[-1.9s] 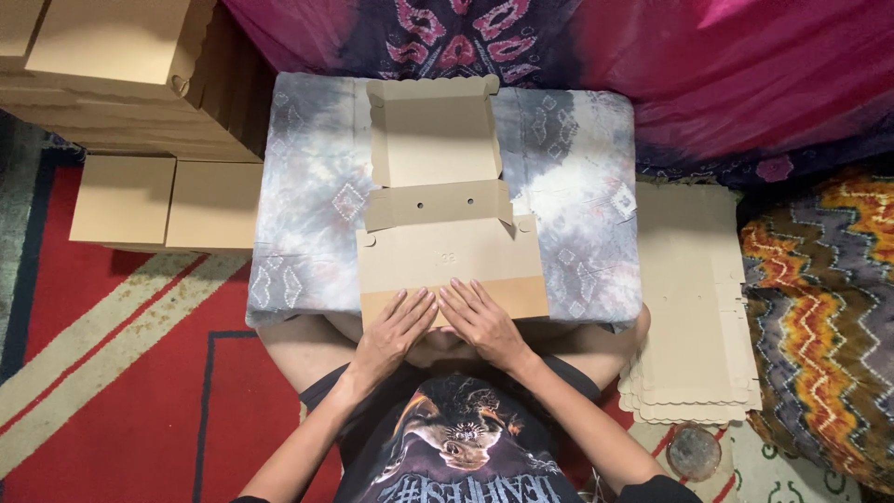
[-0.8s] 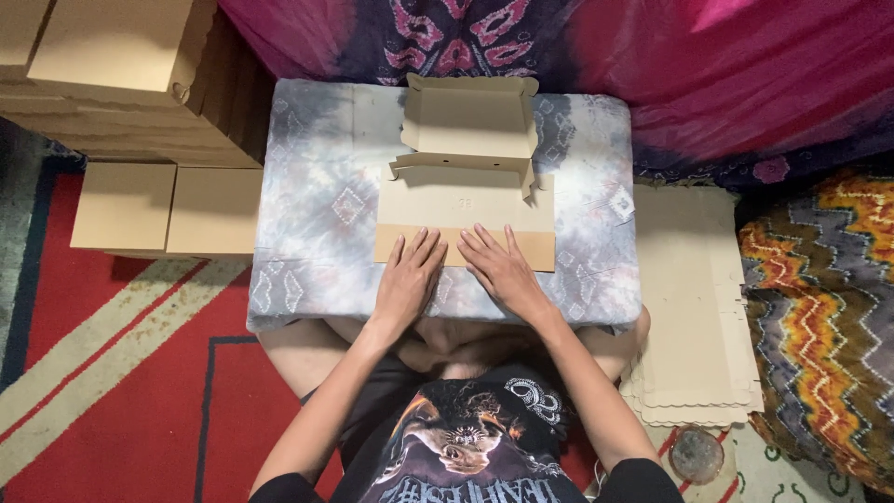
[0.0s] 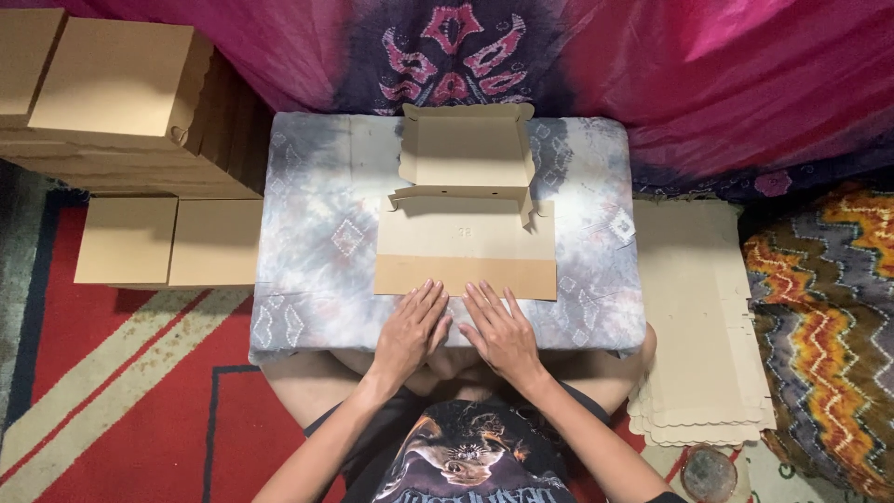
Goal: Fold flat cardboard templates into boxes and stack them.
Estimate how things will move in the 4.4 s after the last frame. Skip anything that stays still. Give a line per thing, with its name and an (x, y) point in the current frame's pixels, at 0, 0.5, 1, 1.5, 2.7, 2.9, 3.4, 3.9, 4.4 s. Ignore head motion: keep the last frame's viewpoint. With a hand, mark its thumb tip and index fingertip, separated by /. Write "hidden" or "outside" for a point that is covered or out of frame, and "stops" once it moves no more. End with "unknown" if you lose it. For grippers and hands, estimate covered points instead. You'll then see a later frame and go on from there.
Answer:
left hand: (451, 319)/(447, 294) (421, 317)/(416, 294) (416, 319)/(419, 294) (445, 314)/(447, 288) (399, 314)/(391, 289) (400, 319)/(390, 290) (423, 335)/(391, 287) (452, 332)/(446, 285) (450, 334)/(441, 285)
right hand: (459, 326)/(461, 297) (490, 324)/(498, 295) (488, 323)/(495, 294) (437, 322)/(445, 288) (511, 322)/(520, 293) (509, 325)/(518, 292) (484, 326)/(490, 289) (437, 331)/(443, 285) (451, 339)/(457, 289)

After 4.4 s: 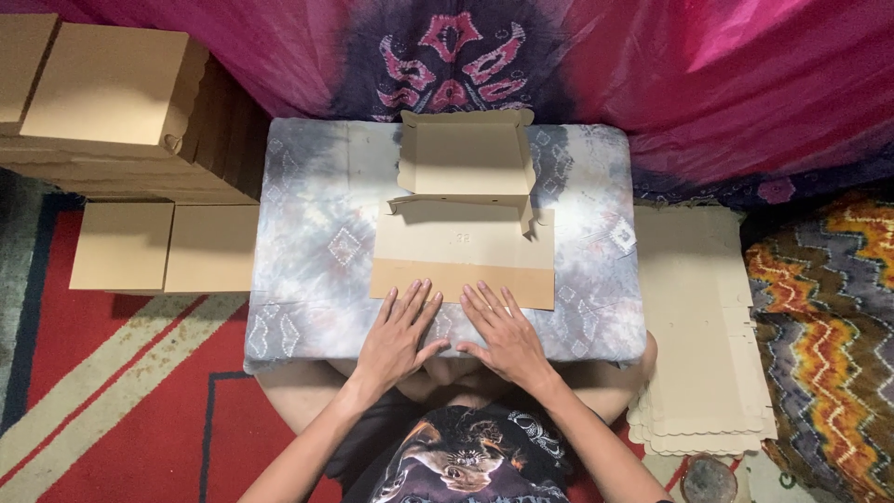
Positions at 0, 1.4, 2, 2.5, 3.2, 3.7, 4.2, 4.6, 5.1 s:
left hand: (451, 344)/(442, 294) (429, 342)/(420, 297) (451, 345)/(441, 293) (451, 345)/(441, 292) (438, 356)/(425, 304) (411, 356)/(396, 310) (410, 353)/(386, 308) (434, 346)/(410, 295) (458, 355)/(449, 294)
right hand: (452, 349)/(458, 298) (463, 339)/(472, 300) (436, 334)/(437, 292) (441, 336)/(437, 298) (490, 343)/(493, 311) (514, 348)/(520, 316) (516, 346)/(531, 315) (482, 338)/(493, 304) (452, 330)/(449, 298)

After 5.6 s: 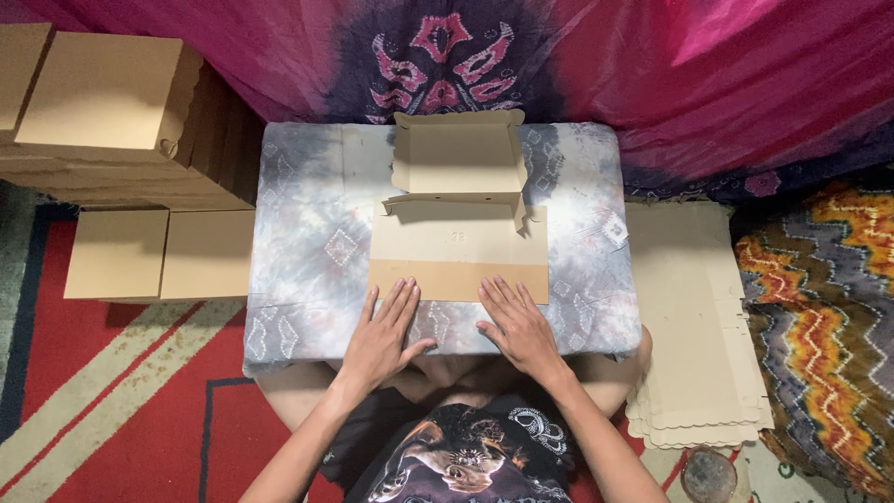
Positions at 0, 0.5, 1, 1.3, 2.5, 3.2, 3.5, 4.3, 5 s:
brown cardboard box template: (458, 210) (460, 217) (454, 229) (451, 231) (456, 220) stops
left hand: (439, 344)/(421, 289) (423, 347)/(403, 297) (415, 366)/(393, 317) (432, 369)/(415, 319) (455, 348)/(449, 314) (428, 337)/(422, 309) (415, 340)/(408, 312) (451, 348)/(447, 311) (446, 349)/(440, 309)
right hand: (474, 325)/(476, 291) (501, 332)/(509, 295) (508, 349)/(518, 311) (490, 349)/(502, 309) (448, 345)/(448, 312) (475, 336)/(478, 310) (501, 334)/(508, 310) (448, 345)/(449, 316) (450, 343)/(450, 310)

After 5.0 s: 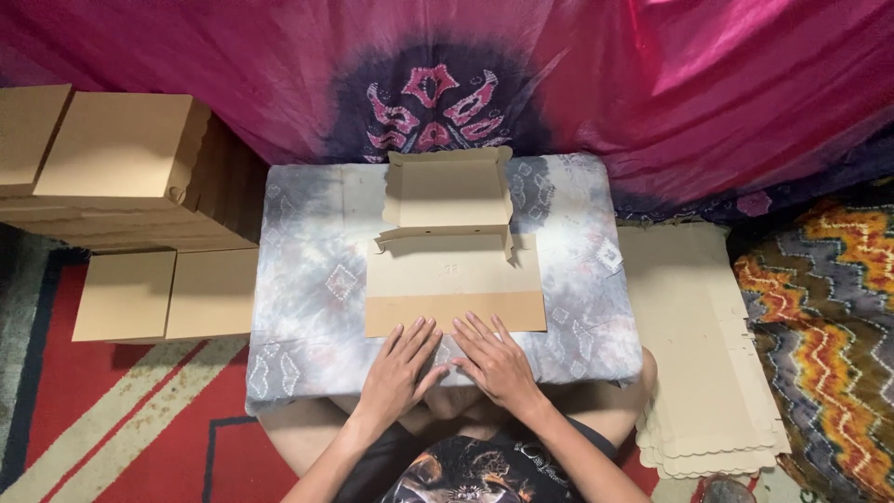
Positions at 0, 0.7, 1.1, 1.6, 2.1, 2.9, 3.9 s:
left hand: (447, 369)/(440, 329) (412, 350)/(406, 324) (391, 352)/(384, 329) (395, 359)/(386, 329) (430, 360)/(425, 325) (452, 371)/(451, 332) (408, 370)/(395, 332)
right hand: (451, 363)/(450, 330) (501, 344)/(503, 321) (522, 344)/(527, 322) (529, 347)/(536, 323) (487, 347)/(489, 323) (446, 372)/(447, 337) (504, 357)/(507, 322)

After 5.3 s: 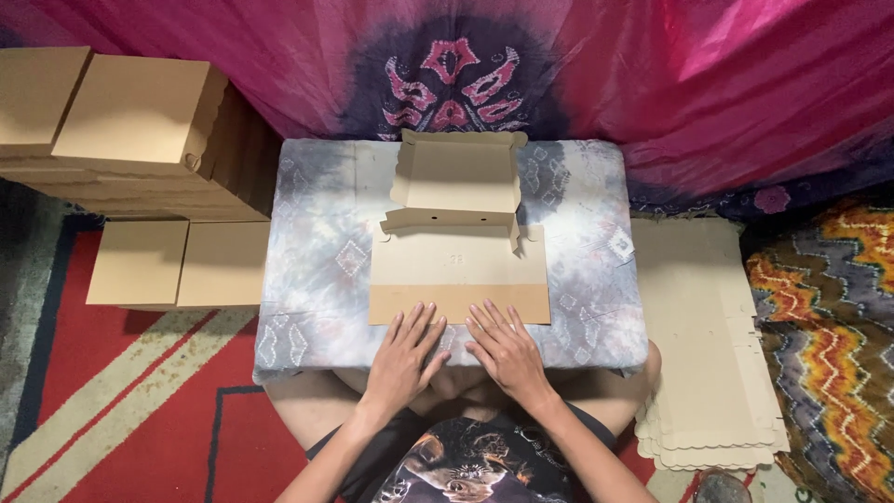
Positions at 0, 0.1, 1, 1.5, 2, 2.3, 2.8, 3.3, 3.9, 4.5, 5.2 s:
left hand: (452, 356)/(446, 319) (446, 352)/(440, 318) (408, 341)/(402, 308) (458, 342)/(455, 301) (448, 343)/(440, 304) (429, 351)/(420, 309) (406, 361)/(397, 321) (415, 359)/(416, 320) (447, 355)/(450, 320) (421, 363)/(423, 328) (376, 347)/(375, 322)
right hand: (465, 347)/(464, 322) (472, 344)/(473, 321) (510, 336)/(517, 303) (453, 343)/(460, 304) (457, 341)/(458, 310) (475, 346)/(473, 313) (509, 347)/(508, 321) (478, 351)/(474, 316) (453, 348)/(447, 317) (476, 353)/(471, 329) (520, 340)/(518, 319)

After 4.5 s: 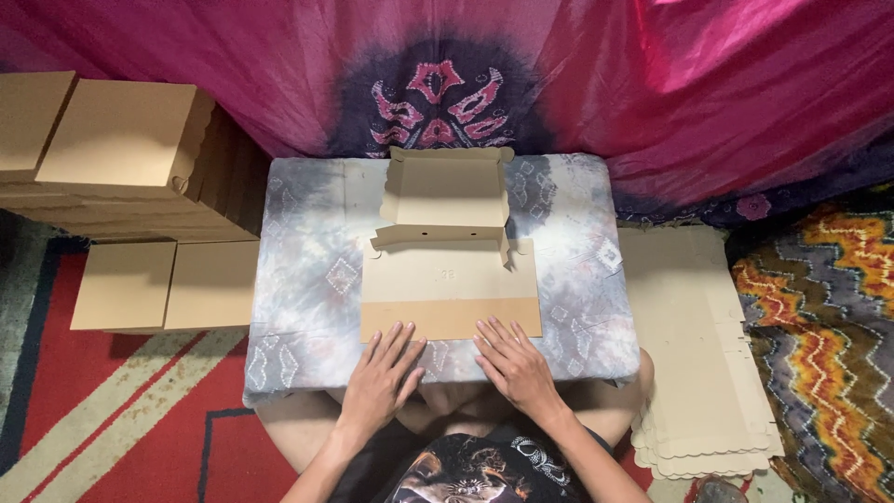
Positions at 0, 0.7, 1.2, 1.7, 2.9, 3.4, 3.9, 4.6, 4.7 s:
brown cardboard box template: (448, 247) (446, 241) (448, 239) (445, 246) (446, 274) (451, 270) (449, 282) (459, 262) (459, 267)
left hand: (422, 372)/(424, 337) (377, 356)/(376, 332) (370, 357)/(364, 327) (411, 346)/(396, 300) (368, 374)/(369, 360) (382, 415)/(389, 350) (386, 366)/(394, 310) (405, 319)/(399, 303) (397, 322)/(392, 304)
right hand: (477, 359)/(471, 336) (521, 346)/(518, 325) (528, 344)/(533, 320) (494, 338)/(502, 302) (541, 388)/(551, 356) (517, 407)/(512, 336) (523, 373)/(511, 333) (541, 327)/(536, 312) (537, 321)/(535, 311)

